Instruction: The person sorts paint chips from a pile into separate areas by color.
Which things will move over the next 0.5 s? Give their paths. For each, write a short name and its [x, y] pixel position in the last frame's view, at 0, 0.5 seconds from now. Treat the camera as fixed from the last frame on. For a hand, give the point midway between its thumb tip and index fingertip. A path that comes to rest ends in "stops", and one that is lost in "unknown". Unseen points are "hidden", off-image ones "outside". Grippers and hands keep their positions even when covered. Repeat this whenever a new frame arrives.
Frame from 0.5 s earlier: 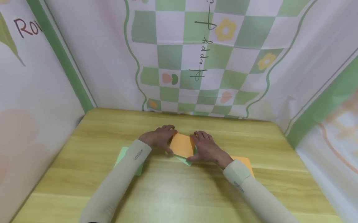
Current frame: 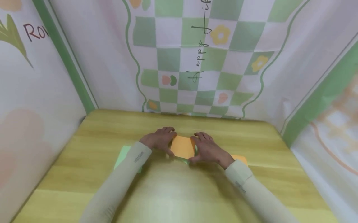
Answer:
orange paint chip: [183, 147] [195, 151]
left hand: [183, 147] [194, 151]
right hand: [197, 149] [209, 152]

